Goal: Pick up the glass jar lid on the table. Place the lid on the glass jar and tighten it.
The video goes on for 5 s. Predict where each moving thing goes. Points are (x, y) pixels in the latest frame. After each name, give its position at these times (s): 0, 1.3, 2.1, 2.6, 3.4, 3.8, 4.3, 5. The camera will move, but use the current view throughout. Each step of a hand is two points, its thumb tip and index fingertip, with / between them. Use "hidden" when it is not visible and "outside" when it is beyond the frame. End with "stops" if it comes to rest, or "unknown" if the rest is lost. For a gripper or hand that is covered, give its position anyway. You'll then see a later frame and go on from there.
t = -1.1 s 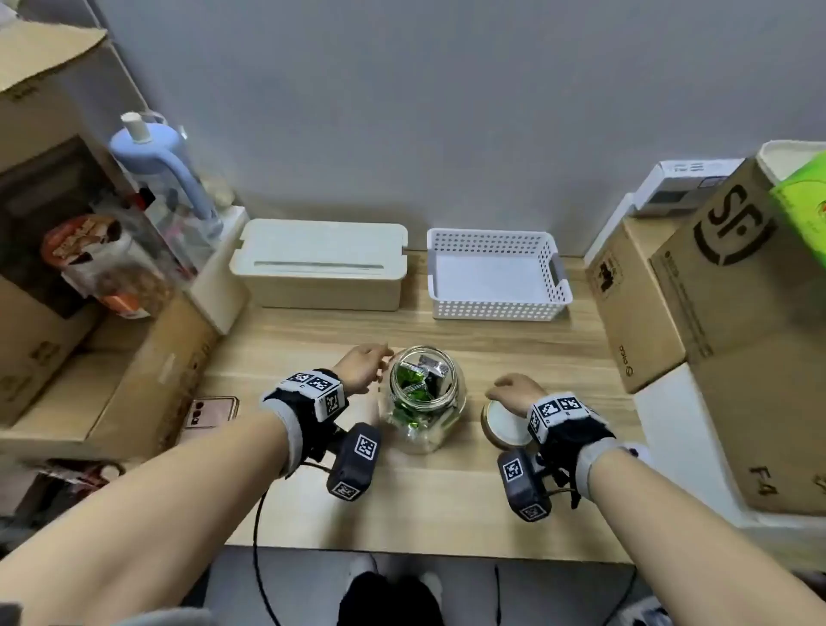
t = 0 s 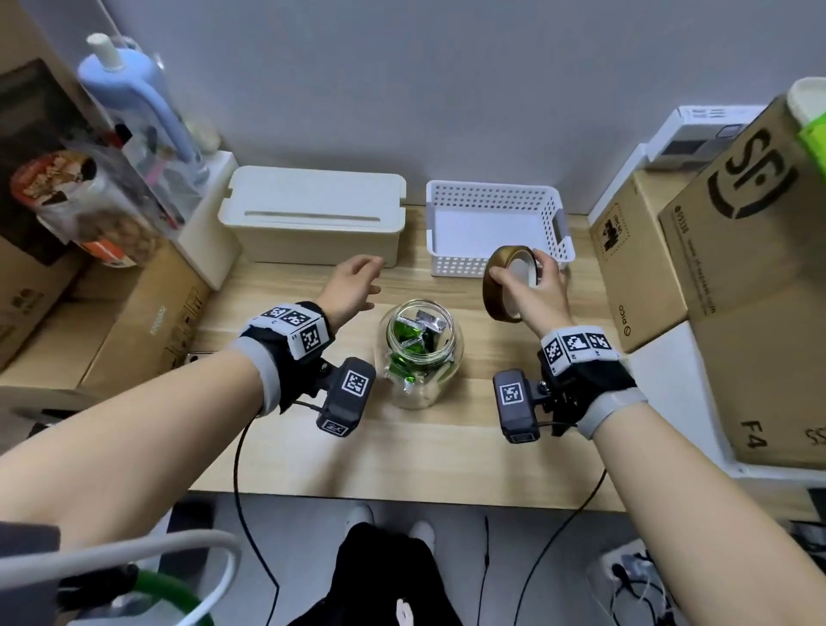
round wooden jar lid: (511, 283) (434, 325) (429, 320) (426, 330) (421, 322) (418, 328) (427, 327) (411, 324)
left hand: (380, 260)/(386, 264) (445, 366)/(443, 286) (468, 348)/(467, 317) (461, 340)/(480, 297) (454, 330)/(466, 284) (449, 331)/(460, 290) (452, 324)/(454, 293) (413, 388)/(398, 303)
right hand: (494, 268)/(531, 250) (464, 289)/(447, 299) (420, 295)/(412, 261) (406, 304)/(387, 282) (388, 290)/(381, 280) (390, 290)/(379, 280) (397, 289)/(390, 274) (411, 368)/(403, 284)

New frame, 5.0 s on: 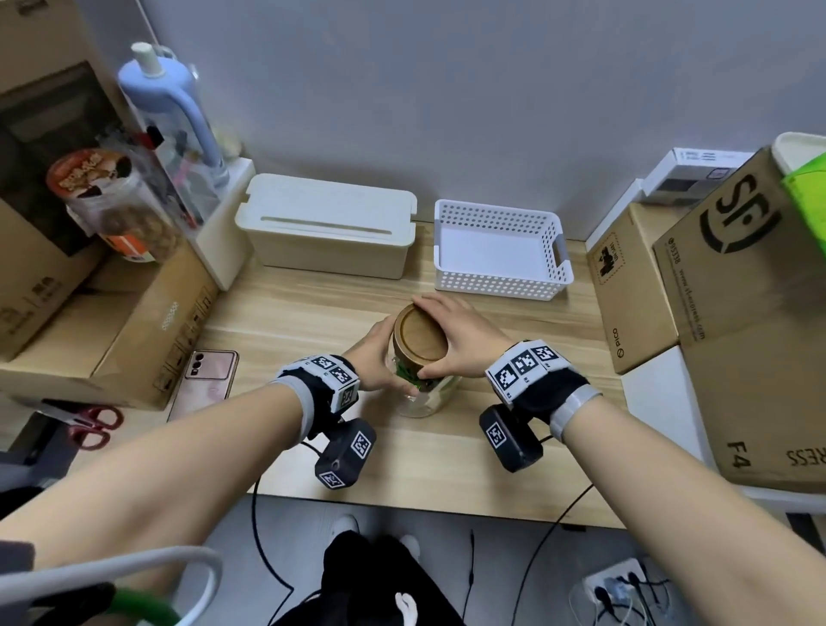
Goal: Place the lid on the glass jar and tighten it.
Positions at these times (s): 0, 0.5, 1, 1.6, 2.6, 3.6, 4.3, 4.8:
round wooden jar lid: (421, 333) (422, 329) (421, 332) (421, 338) (422, 333) (443, 337) stops
left hand: (420, 395)/(407, 313) (421, 396)/(408, 318) (422, 397)/(408, 319) (423, 395)/(407, 318) (422, 398)/(407, 318) (450, 374)/(449, 299) (460, 376)/(446, 299) (446, 376)/(449, 304)
right hand: (419, 375)/(415, 295) (399, 351)/(451, 294) (405, 365)/(427, 302) (430, 377)/(413, 301) (401, 365)/(417, 294) (412, 385)/(450, 327) stops

